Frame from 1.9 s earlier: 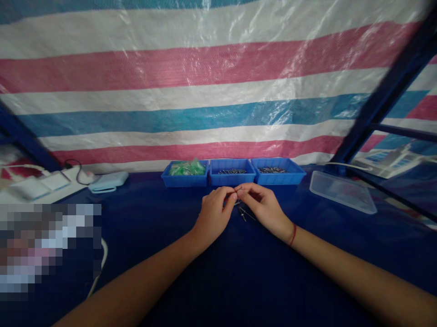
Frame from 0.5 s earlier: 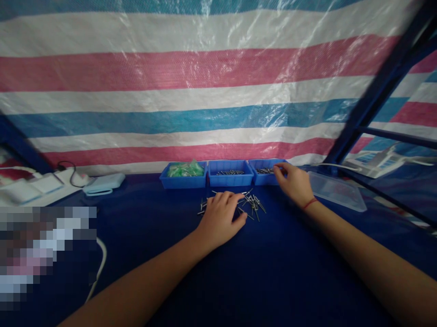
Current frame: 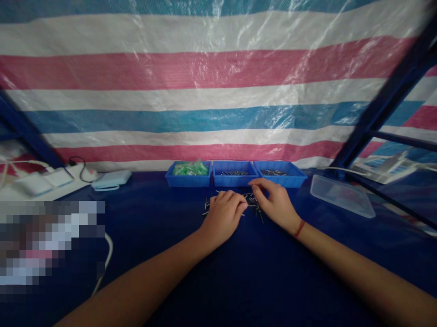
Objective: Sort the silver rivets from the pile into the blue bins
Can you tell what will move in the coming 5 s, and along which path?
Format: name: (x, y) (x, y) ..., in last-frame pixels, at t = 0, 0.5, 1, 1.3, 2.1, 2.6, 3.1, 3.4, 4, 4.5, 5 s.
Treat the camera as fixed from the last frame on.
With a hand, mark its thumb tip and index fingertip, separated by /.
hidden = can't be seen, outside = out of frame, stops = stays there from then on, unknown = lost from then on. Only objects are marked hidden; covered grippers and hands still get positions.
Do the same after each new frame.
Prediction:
silver rivet: hidden (239, 192) (241, 190) (240, 190) (253, 171) hidden hidden hidden hidden hidden hidden
left hand: (244, 205)/(244, 207) (234, 193)/(237, 197) (238, 195)/(242, 192) (238, 195)/(241, 195) (237, 197)/(236, 189) (238, 213)/(239, 210) (237, 199)/(237, 199) (235, 197)/(237, 194) (235, 194)/(234, 195) stops
right hand: (253, 187)/(247, 186) (240, 196)/(238, 193) (242, 192)/(241, 193) (242, 192)/(240, 193) (260, 175)/(259, 187) (273, 169)/(266, 181) (242, 204)/(239, 205) (239, 203)/(238, 207) (239, 202)/(239, 211) (238, 203)/(238, 211) (245, 196)/(241, 195)

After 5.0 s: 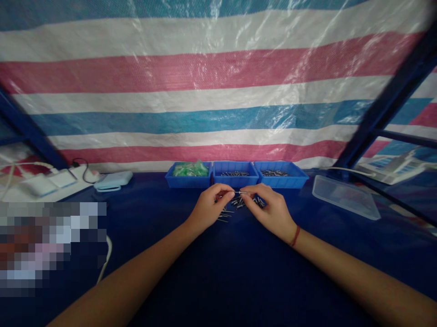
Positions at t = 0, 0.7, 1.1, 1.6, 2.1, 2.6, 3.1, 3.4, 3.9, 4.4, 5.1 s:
silver rivet: (238, 192) (275, 170) hidden hidden hidden hidden hidden hidden hidden hidden hidden
silver rivet: hidden hidden hidden hidden hidden (237, 201) (239, 194) (238, 194) (235, 194) (269, 171) hidden
left hand: (233, 194)/(234, 195) (243, 209)/(245, 200) (235, 205)/(228, 194) (245, 218)/(241, 198) (236, 209)/(240, 200) (237, 202)/(239, 203) (235, 197)/(237, 200) (237, 198)/(238, 198) (234, 196)/(235, 198) (234, 198)/(236, 192) (235, 209)/(235, 209)
right hand: (244, 197)/(241, 197) (275, 169)/(275, 173) (257, 195)/(262, 197) (249, 201)/(247, 200) (246, 201)/(246, 204) (242, 199)/(238, 201) (242, 195)/(241, 197) (241, 195)/(240, 197) (239, 199)/(235, 202) (275, 169)/(270, 177) (255, 184)/(262, 199)

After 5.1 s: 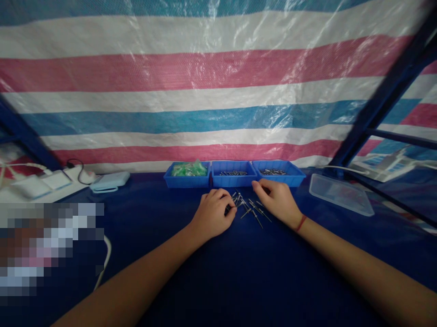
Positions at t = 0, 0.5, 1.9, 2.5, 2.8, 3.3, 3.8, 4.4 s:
silver rivet: hidden (237, 195) (235, 194) (268, 170) hidden hidden hidden hidden
left hand: (235, 208)/(234, 208) (234, 199)/(235, 198) (234, 197)/(233, 194) (241, 213)/(240, 206) (237, 207)/(237, 208) (238, 200)/(237, 195) (235, 196)/(237, 197) (232, 195)/(235, 195)
right hand: (254, 183)/(261, 198) (240, 198)/(237, 200) (240, 197)/(238, 199) (271, 168)/(270, 179) (251, 181)/(255, 194) (242, 200)/(238, 203) (239, 199)/(236, 204) (242, 192)/(239, 191)

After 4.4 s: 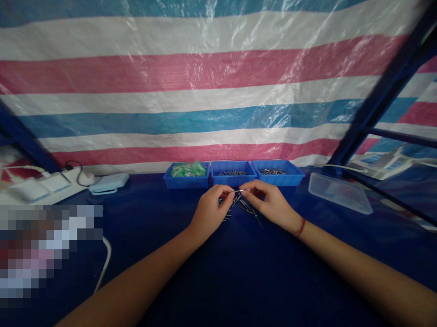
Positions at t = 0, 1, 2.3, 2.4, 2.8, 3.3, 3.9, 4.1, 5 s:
silver rivet: hidden hidden (237, 195) (237, 195) (239, 192) (269, 168) hidden hidden hidden
left hand: (232, 195)/(234, 195) (240, 212)/(244, 210) (234, 197)/(238, 198) (235, 196)/(238, 197) (232, 195)/(235, 194) (235, 199)/(237, 191) (230, 202)/(231, 199) (230, 201)/(230, 201) (228, 192)/(231, 196)
right hand: (241, 192)/(239, 191) (266, 172)/(268, 163) (239, 203)/(235, 206) (240, 201)/(236, 204) (243, 194)/(239, 192) (271, 169)/(270, 169) (258, 183)/(253, 183) (252, 188)/(247, 189) (240, 194)/(237, 193)

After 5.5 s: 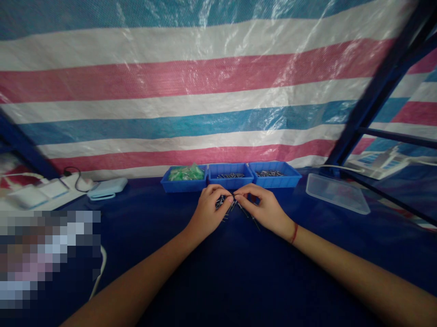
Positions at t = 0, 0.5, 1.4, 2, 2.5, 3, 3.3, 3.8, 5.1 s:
silver rivet: hidden hidden hidden (233, 196) (232, 197) (234, 195) (233, 190) (261, 173) hidden
left hand: (230, 198)/(232, 198) (231, 197)/(229, 195) (229, 205)/(229, 208) (230, 199)/(230, 191) (229, 198)/(232, 198) (227, 197)/(229, 196) (226, 197)/(228, 192) (231, 208)/(233, 209) (228, 197)/(230, 199)
right hand: (237, 197)/(234, 196) (236, 198)/(233, 202) (248, 183)/(246, 194) (237, 200)/(233, 202) (236, 202)/(230, 205) (240, 197)/(236, 197) (244, 189)/(242, 192) (263, 175)/(263, 172) (236, 199)/(232, 203)

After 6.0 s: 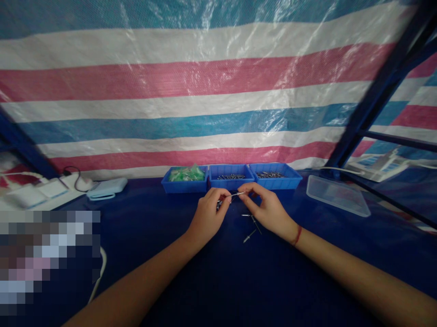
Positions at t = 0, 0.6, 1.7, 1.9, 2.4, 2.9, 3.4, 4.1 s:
silver rivet: hidden hidden (234, 195) (235, 196) (231, 196) (234, 196) (264, 176) hidden
left hand: (228, 198)/(231, 199) (240, 210)/(240, 207) (231, 198)/(233, 201) (233, 199)/(234, 202) (232, 199)/(233, 197) (232, 199)/(231, 195) (245, 220)/(251, 218) (237, 211)/(241, 209)
right hand: (241, 196)/(239, 193) (274, 167)/(275, 166) (237, 199)/(233, 198) (238, 198)/(235, 199) (239, 198)/(238, 200) (238, 199)/(234, 203) (269, 171)/(263, 182) (251, 184)/(249, 194)

